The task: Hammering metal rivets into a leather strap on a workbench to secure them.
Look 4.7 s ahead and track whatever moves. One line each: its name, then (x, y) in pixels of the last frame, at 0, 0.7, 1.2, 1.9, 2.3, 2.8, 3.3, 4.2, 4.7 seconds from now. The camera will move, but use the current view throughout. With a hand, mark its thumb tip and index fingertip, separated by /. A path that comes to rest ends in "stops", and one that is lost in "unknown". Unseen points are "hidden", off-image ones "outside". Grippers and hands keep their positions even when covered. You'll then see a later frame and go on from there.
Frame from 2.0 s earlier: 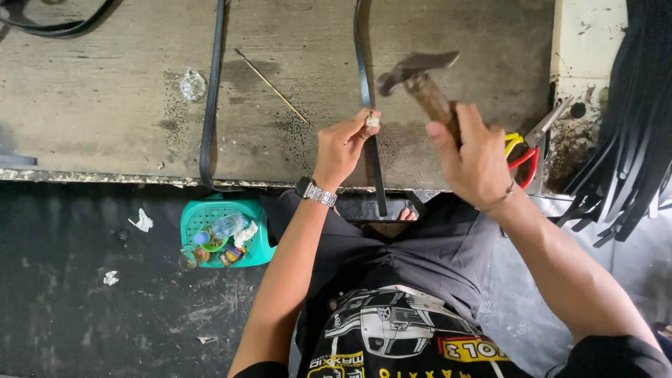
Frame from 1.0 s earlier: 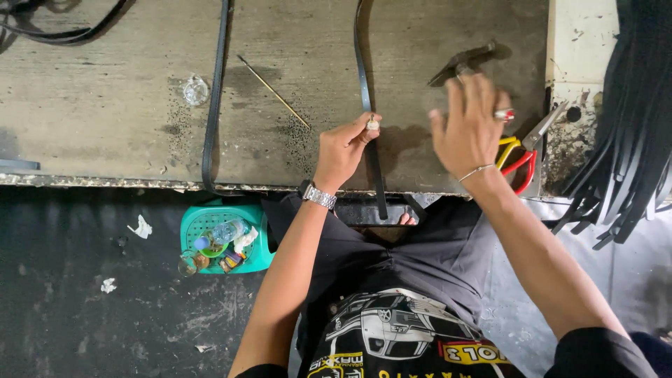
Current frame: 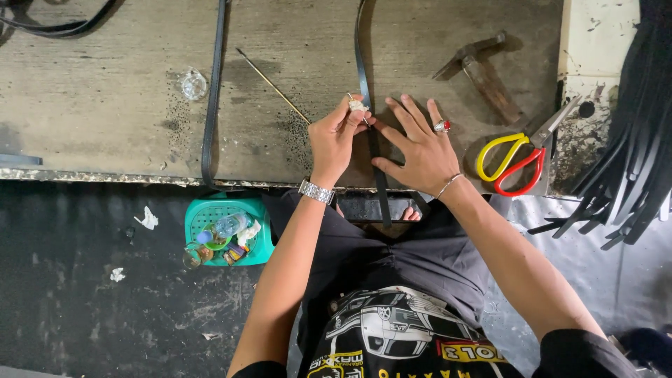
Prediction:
wooden-handled claw hammer: (483, 78) (484, 74) (413, 111) (473, 68) (479, 77) (479, 77) (479, 77) (417, 110) (472, 77)
metal punch with white wrapped grip: (358, 107) (370, 117) (374, 119) (371, 117) (343, 100) (356, 108) (365, 112) (372, 120) (373, 119)
left hand: (359, 111)/(360, 95) (376, 120)/(373, 102) (376, 124)/(375, 106) (375, 121)/(374, 104) (340, 102)/(348, 90) (356, 111)/(358, 96) (366, 118)/(366, 102) (375, 124)/(374, 109) (373, 126)/(372, 105)
right hand: (372, 160)/(375, 124) (476, 92)/(497, 87) (424, 139)/(440, 135) (451, 107)/(468, 76) (373, 148)/(375, 111) (373, 159)/(375, 124) (375, 154)/(386, 118) (423, 138)/(437, 131) (466, 91)/(489, 85)

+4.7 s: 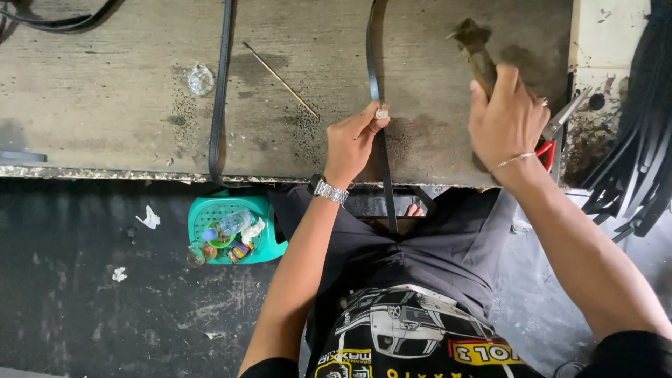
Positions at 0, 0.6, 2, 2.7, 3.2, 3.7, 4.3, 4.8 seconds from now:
wooden-handled claw hammer: (484, 68) (483, 65) (483, 65) (414, 104) (443, 89) (476, 74) stops
metal punch with white wrapped grip: (382, 113) (352, 101) (375, 112) (379, 114) (380, 112) (380, 114) (364, 107) (370, 109)
left hand: (382, 120)/(382, 98) (350, 105)/(354, 90) (380, 116)/(378, 100) (381, 119)/(379, 102) (382, 120)/(381, 102) (383, 121)/(380, 103) (365, 111)/(365, 94) (371, 112)/(373, 98)
right hand: (476, 84)/(499, 78) (380, 145)/(380, 104) (451, 101)/(462, 72) (413, 125)/(437, 122) (444, 112)/(470, 133) (380, 138)/(384, 104) (373, 163)/(381, 117) (374, 161)/(383, 120)

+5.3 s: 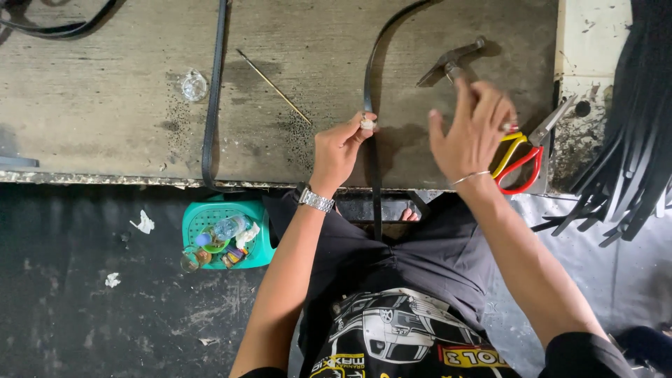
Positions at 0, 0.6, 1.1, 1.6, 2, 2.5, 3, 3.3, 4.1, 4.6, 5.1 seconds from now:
wooden-handled claw hammer: (462, 78) (414, 130) (427, 119) (473, 84) (473, 84) (473, 84) (473, 84) (473, 84) (411, 111) (470, 82) (478, 85)
metal punch with white wrapped grip: (368, 124) (374, 129) (375, 127) (372, 126) (344, 108) (357, 113) (362, 116) (367, 122) (372, 124) (371, 125) (366, 122)
long black leather strap: (368, 105) (367, 96) (369, 105) (367, 104) (367, 104) (367, 102) (366, 99) (364, 97) (369, 81) (366, 100) (365, 99)
left hand: (372, 128)/(374, 115) (376, 133)/(378, 118) (376, 135)/(377, 117) (379, 133)/(379, 116) (342, 112)/(347, 98) (357, 116)/(360, 102) (360, 118)/(364, 104) (372, 125)/(371, 111) (375, 132)/(373, 113) (374, 131)/(374, 114) (369, 128)/(366, 113)
right hand: (437, 114)/(459, 84) (419, 155)/(437, 149) (430, 142)/(453, 149) (423, 125)/(438, 91) (369, 158)/(371, 119) (369, 166)/(372, 129) (369, 166)/(374, 132) (440, 117)/(457, 91) (416, 138)/(433, 129) (466, 100)/(492, 92) (368, 153)/(374, 117)

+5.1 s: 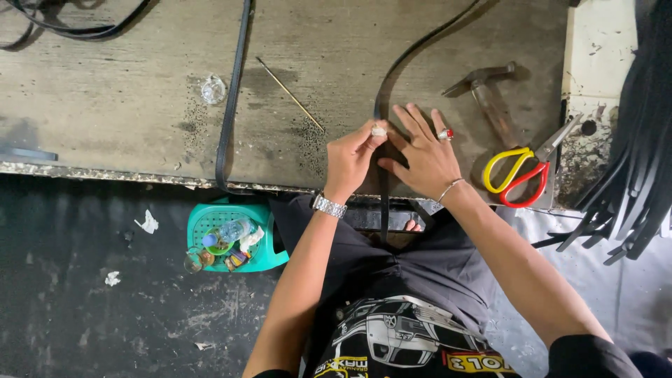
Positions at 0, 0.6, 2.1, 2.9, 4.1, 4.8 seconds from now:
wooden-handled claw hammer: (488, 103) (488, 103) (488, 103) (488, 97) (495, 95) (500, 95)
metal punch with white wrapped grip: (378, 131) (364, 122) (376, 127) (383, 133) (381, 134) (357, 120)
left hand: (380, 137)/(379, 123) (364, 124)/(365, 110) (381, 131)/(379, 116) (390, 138)/(388, 122) (384, 139)/(385, 123) (355, 123)/(358, 110)
right hand: (378, 162)/(386, 127) (379, 167)/(386, 127) (379, 172)/(384, 138) (488, 110)/(503, 107) (493, 113)/(510, 102) (378, 165)/(382, 133)

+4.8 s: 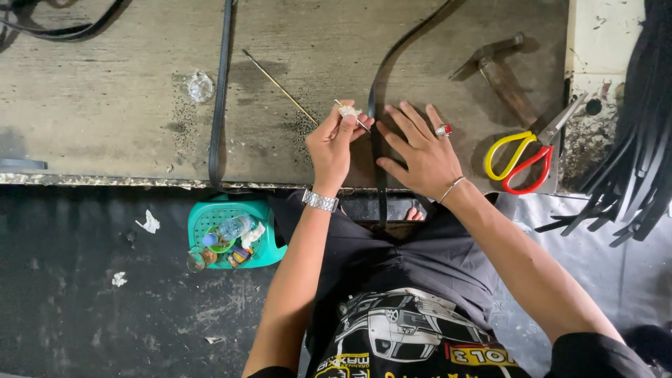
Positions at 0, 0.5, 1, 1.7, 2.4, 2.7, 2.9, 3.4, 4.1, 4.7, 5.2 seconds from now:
wooden-handled claw hammer: (502, 81) (502, 81) (502, 81) (502, 81) (498, 74) (446, 98) (405, 124) (440, 98) (479, 94) stops
metal punch with white wrapped grip: (351, 112) (360, 114) (362, 113) (367, 116) (375, 122) (375, 123) (375, 126) (374, 122) (334, 110) (355, 188) (337, 176)
long black leather strap: (373, 100) (371, 97) (372, 96) (372, 96) (374, 95) (373, 96) (376, 87) (373, 94) (373, 101) (366, 118) (359, 120)
left hand: (349, 116)/(351, 102) (363, 117)/(363, 101) (364, 117)/(363, 102) (372, 120)/(368, 104) (378, 127)/(376, 112) (380, 128)/(377, 114) (379, 128)/(376, 110) (380, 129)/(376, 114) (327, 112)/(335, 98) (374, 189)/(356, 180) (354, 172)/(347, 168)
right hand: (376, 158)/(378, 125) (375, 161)/(377, 129) (376, 162)/(378, 130) (377, 161)/(380, 130) (492, 88)/(514, 87) (445, 117)/(459, 116) (407, 142)/(422, 127) (441, 118)/(457, 115) (366, 160)/(380, 114) (378, 148)/(371, 116) (360, 221)/(349, 215)

